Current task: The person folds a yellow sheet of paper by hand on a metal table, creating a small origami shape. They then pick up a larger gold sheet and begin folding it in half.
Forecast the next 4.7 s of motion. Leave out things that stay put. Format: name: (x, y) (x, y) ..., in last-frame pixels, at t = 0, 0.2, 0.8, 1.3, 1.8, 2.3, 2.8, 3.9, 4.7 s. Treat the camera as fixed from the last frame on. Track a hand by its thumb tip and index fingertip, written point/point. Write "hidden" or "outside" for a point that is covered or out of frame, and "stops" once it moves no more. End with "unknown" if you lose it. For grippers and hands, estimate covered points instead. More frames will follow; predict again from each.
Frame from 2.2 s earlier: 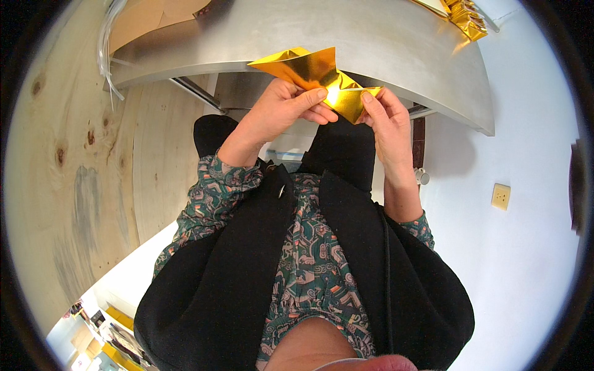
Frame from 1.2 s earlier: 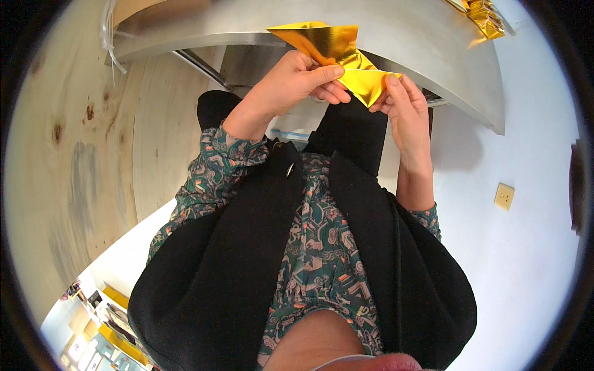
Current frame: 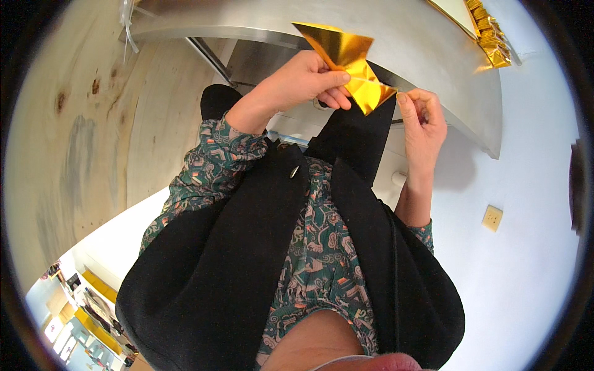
folded gold foil paper: (353, 67) (347, 64) (352, 46) (384, 46) (366, 81) (359, 86) (360, 88) (362, 78) (363, 81)
left hand: (353, 76)/(352, 85) (349, 76)/(352, 82) (335, 46)/(342, 58) (352, 61)/(358, 51) (329, 78)/(335, 65) (347, 81)/(348, 79) (348, 79)/(344, 82) (343, 59)/(337, 74) (354, 66)/(345, 61)
right hand: (391, 95)/(397, 94) (359, 97)/(370, 77) (361, 85)/(371, 89) (366, 69)/(367, 74) (457, 80)/(459, 64) (374, 84)/(370, 65) (371, 79)/(368, 68) (366, 65)/(364, 64) (360, 66)/(358, 63)

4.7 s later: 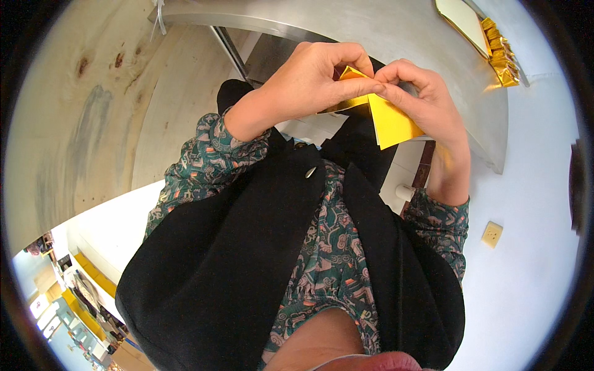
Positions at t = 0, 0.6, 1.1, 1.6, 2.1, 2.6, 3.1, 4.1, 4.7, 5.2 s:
folded gold foil paper: (379, 107) (376, 97) (366, 29) (378, 66) (381, 74) (377, 72) (376, 71) (391, 77) (387, 66) (373, 73)
left hand: (372, 91)/(364, 83) (359, 59)/(354, 57) (365, 52)/(377, 49) (366, 66)/(367, 74) (368, 70)/(367, 78) (365, 69)/(363, 77) (367, 79)/(363, 83) (357, 99)/(370, 88) (367, 95)/(367, 95) (363, 93)/(354, 86)
right hand: (379, 92)/(376, 86) (385, 87)/(385, 86) (374, 67)/(377, 53) (397, 70)/(395, 66) (381, 82)/(380, 80) (381, 87)/(378, 85) (387, 88)/(385, 70) (397, 113)/(395, 101) (395, 108)/(395, 99) (389, 106)/(380, 98)

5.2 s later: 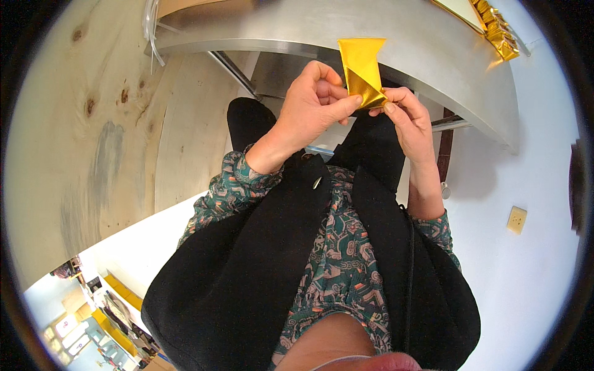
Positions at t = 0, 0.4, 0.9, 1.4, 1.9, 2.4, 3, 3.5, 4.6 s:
folded gold foil paper: (364, 74) (363, 78) (365, 87) (361, 93) (364, 97) (362, 102) (363, 89) (363, 89) (373, 103)
left hand: (356, 97)/(347, 91) (360, 103)/(354, 100) (365, 105)/(366, 100) (353, 97)/(353, 97) (353, 98)/(357, 98) (353, 105)/(355, 105) (353, 90)/(357, 93) (351, 91)/(356, 94) (355, 105)/(363, 107)
right hand: (387, 105)/(376, 98) (383, 106)/(384, 86) (385, 106)/(382, 93) (380, 110)/(379, 99) (383, 111)/(382, 105) (381, 115)/(381, 110) (378, 115)/(368, 114) (376, 119)/(368, 121) (399, 110)/(392, 112)

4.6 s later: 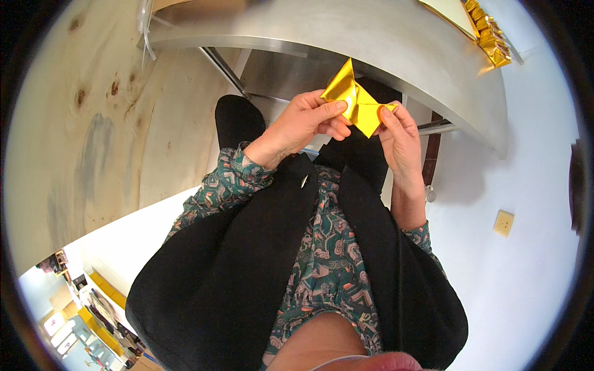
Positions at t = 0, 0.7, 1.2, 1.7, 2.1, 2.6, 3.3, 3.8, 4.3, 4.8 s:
folded gold foil paper: (358, 102) (346, 98) (345, 96) (354, 95) (347, 103) (343, 90) (360, 98) (357, 108) stops
left hand: (340, 103)/(348, 106) (338, 103)/(343, 106) (332, 88)/(341, 95) (337, 96)/(345, 101) (337, 93)/(342, 103) (339, 116)/(340, 93) (342, 103)/(341, 91) (347, 104)/(342, 101) (350, 109)/(340, 108) (343, 86)/(335, 104)
right hand: (384, 109)/(377, 111) (357, 119)/(363, 102) (356, 116)/(365, 117) (358, 113)/(369, 116) (349, 118)/(355, 111) (378, 101)/(377, 90) (379, 104)/(381, 79) (370, 98)/(366, 79) (354, 99)/(353, 96) (358, 89)/(357, 90)

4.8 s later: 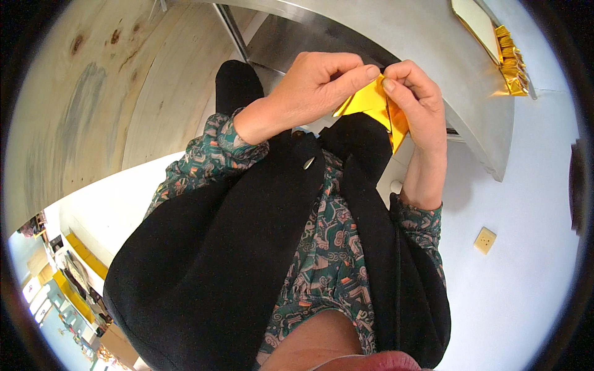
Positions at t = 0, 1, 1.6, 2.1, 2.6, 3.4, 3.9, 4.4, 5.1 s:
folded gold foil paper: (379, 104) (384, 95) (393, 90) (403, 78) (370, 51) (375, 69) (376, 74) (373, 76) (366, 64)
left hand: (373, 74)/(358, 91) (373, 83)/(364, 95) (357, 99)/(365, 92) (362, 146)/(364, 152) (366, 64)/(381, 65) (359, 74)/(371, 75) (361, 81)/(371, 81) (362, 79)/(368, 82) (355, 71)/(363, 71)
right hand: (384, 81)/(383, 81) (397, 76)/(392, 75) (405, 71)/(401, 71) (417, 58)/(413, 58) (375, 76)/(374, 64) (379, 81)/(381, 66) (391, 76)/(388, 72) (406, 76)/(400, 85) (387, 89)/(393, 101)

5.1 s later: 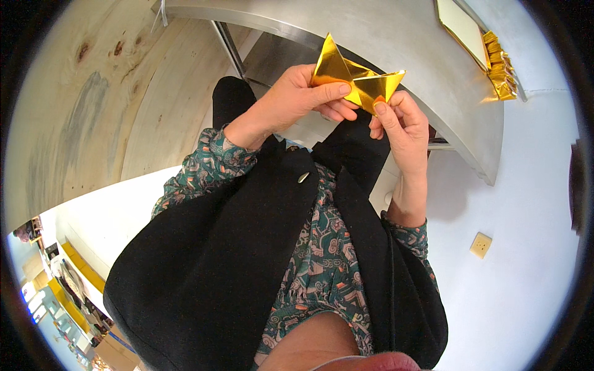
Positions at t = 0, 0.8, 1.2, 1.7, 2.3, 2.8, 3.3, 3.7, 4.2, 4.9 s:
folded gold foil paper: (356, 80) (353, 76) (351, 81) (353, 83) (341, 68) (384, 40) (378, 38) stops
left hand: (346, 86)/(354, 86) (362, 106)/(368, 109) (360, 114)/(367, 117) (361, 116)/(367, 118) (354, 98)/(359, 101) (366, 41)/(370, 34) (354, 61)/(372, 41) (360, 66)/(369, 41) (364, 68)/(368, 45) (353, 76)/(368, 40)
right hand: (376, 102)/(382, 114) (368, 99)/(368, 101) (365, 103)/(368, 107) (373, 95)/(376, 112) (387, 84)/(377, 92) (401, 48)/(402, 53) (373, 79)/(379, 47) (381, 77)/(383, 50) stops

